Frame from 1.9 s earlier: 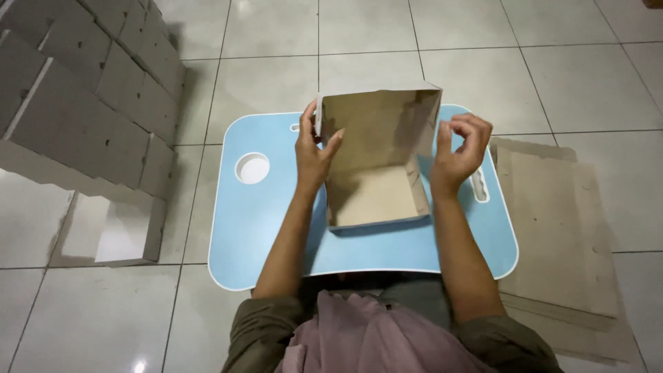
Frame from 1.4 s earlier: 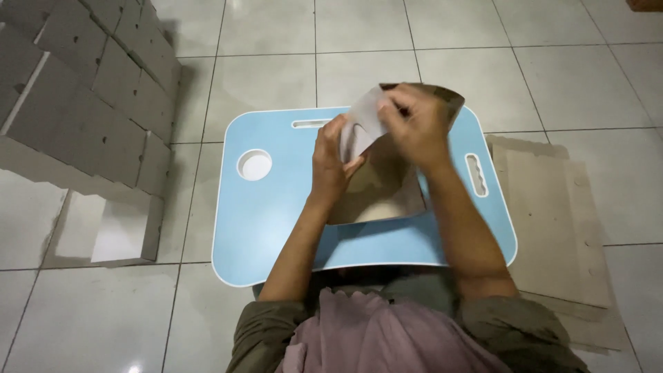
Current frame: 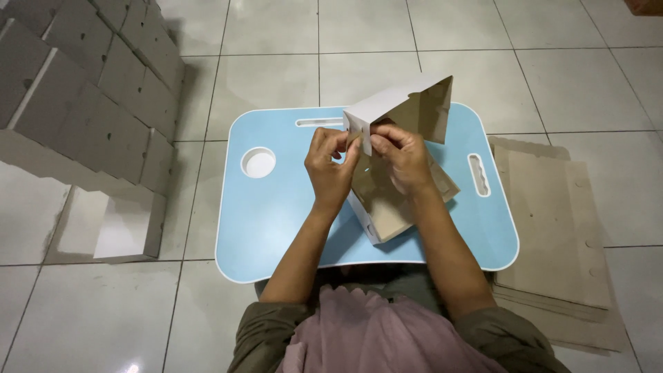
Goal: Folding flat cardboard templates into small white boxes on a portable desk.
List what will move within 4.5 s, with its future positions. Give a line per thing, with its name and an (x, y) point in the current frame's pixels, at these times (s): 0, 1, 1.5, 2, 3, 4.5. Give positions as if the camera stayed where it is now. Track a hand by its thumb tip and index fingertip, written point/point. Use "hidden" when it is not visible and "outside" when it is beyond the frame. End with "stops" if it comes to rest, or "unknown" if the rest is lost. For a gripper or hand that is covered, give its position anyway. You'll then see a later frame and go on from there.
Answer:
white cardboard box: (399, 161) (400, 164) (396, 165) (380, 172) (373, 175) (339, 101)
left hand: (359, 138)/(353, 138) (369, 145)/(337, 107) (341, 148)/(341, 130) (319, 154)/(329, 136) (343, 168)/(333, 144) (318, 112)/(302, 104)
right hand: (371, 136)/(367, 130) (357, 145)/(357, 136) (432, 159)/(435, 143) (428, 157)/(422, 138) (402, 182)/(409, 154) (417, 163)/(415, 153)

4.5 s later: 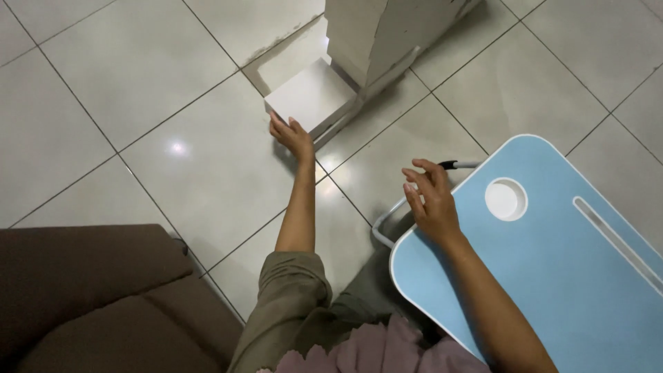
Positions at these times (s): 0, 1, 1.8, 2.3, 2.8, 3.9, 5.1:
white cardboard box: (310, 99) (86, 336) stops
brown and white cardboard box template: (556, 242) (556, 242) (556, 242) (556, 242) (657, 238) (526, 251) (394, 298)
left hand: (288, 116)/(268, 110) (366, 203)/(358, 175) (486, 249)/(486, 212) (489, 251)/(490, 214) (483, 245)/(485, 210) (380, 194)/(378, 170) (350, 317)/(340, 277)
right hand: (407, 184)/(403, 171) (393, 180)/(397, 160) (504, 229)/(523, 213) (510, 248)/(525, 230) (528, 239)/(526, 234) (397, 234)/(394, 231) (419, 312)/(407, 269)

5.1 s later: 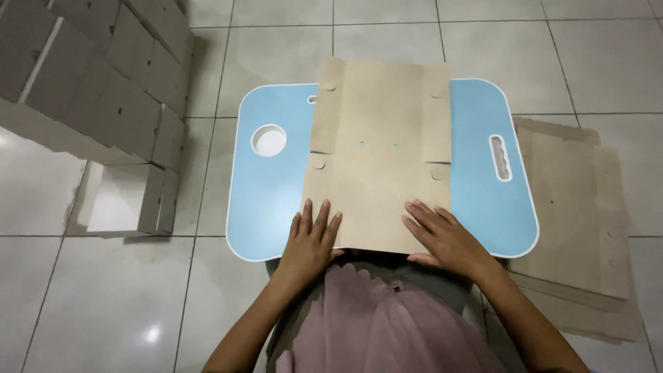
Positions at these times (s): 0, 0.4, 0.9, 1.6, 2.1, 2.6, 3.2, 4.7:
left hand: (344, 254)/(341, 214) (324, 210)/(325, 205) (373, 261)/(371, 204) (316, 203)/(311, 193) (331, 155)/(329, 129) (383, 189)/(379, 160) (386, 192)/(379, 158) (335, 143)/(324, 121)
right hand: (408, 261)/(403, 220) (425, 215)/(417, 208) (367, 255)/(374, 208) (450, 202)/(445, 189) (434, 148)/(441, 130) (386, 128)/(388, 113) (380, 128)/(388, 130) (390, 137)/(403, 117)

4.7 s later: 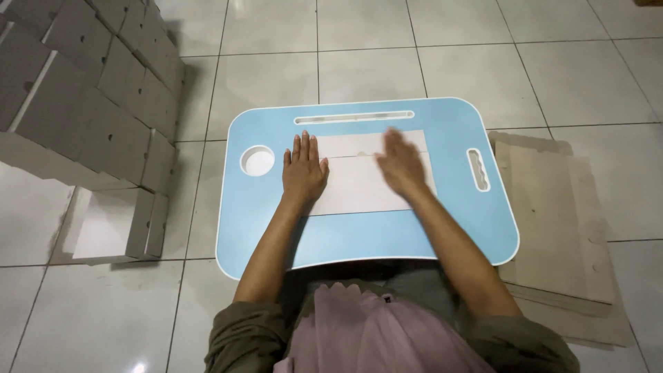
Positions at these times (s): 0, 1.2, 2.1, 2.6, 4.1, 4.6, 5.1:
brown and white cardboard box template: (366, 173) (364, 169) (365, 170) (363, 169) (365, 161) (364, 158) (358, 155)
left hand: (324, 160)/(313, 140) (312, 154)/(296, 130) (322, 168)/(330, 148) (343, 247)/(347, 230) (339, 238)/(355, 228) (388, 271)/(391, 225) (387, 269)/(392, 223)
right hand: (375, 153)/(387, 134) (384, 161)/(389, 149) (394, 159)/(391, 150) (383, 247)/(383, 226) (399, 237)/(383, 224) (438, 202)/(447, 184) (413, 154)/(413, 135)

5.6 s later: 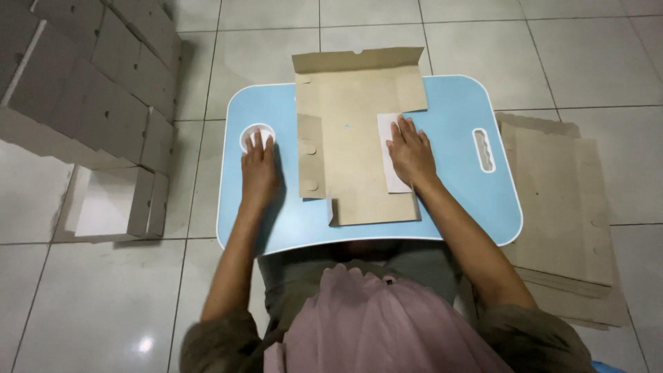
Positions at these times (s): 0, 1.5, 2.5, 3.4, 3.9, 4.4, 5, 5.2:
brown and white cardboard box template: (362, 138) (369, 159) (364, 164) (364, 167) (365, 150) (368, 147) stops
left hand: (270, 165)/(269, 138) (320, 120)/(323, 103) (319, 101)/(321, 89) (352, 100)/(344, 83) (338, 164)/(333, 137) (335, 196)/(327, 162) (353, 238)/(347, 204) (336, 230)/(337, 212)
right hand: (388, 142)/(394, 125) (391, 101)/(390, 98) (389, 94)/(411, 60) (364, 106)/(377, 85) (401, 165)/(406, 133) (444, 179)/(426, 151) (387, 239)/(394, 208) (395, 233)/(393, 217)

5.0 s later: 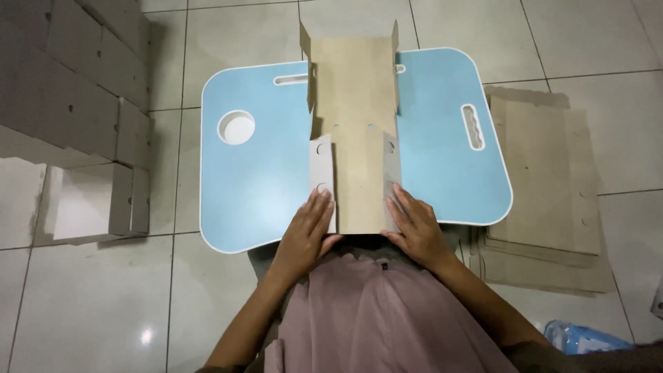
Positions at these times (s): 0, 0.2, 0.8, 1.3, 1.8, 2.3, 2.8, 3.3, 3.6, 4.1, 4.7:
brown and white cardboard box template: (354, 136) (354, 136) (345, 133) (341, 121) (332, 112) (333, 112) (349, 111) (368, 105) (370, 102) (370, 102) (355, 109)
left hand: (344, 234)/(336, 200) (326, 228)/(326, 210) (304, 201)/(301, 190) (378, 205)/(377, 191) (357, 190)/(355, 176) (360, 189)/(360, 169) (324, 162)/(332, 147) (336, 167)/(339, 153) (346, 175)/(343, 157) (351, 172)/(345, 153) (311, 149)/(301, 125)
right hand: (379, 233)/(385, 201) (387, 226)/(385, 210) (409, 192)/(422, 205) (383, 187)/(388, 204) (374, 180)/(370, 170) (378, 176)/(384, 155) (398, 163)/(395, 171) (391, 166)/(395, 154) (366, 182)/(365, 175) (363, 181)/(359, 167) (352, 170)/(350, 159)

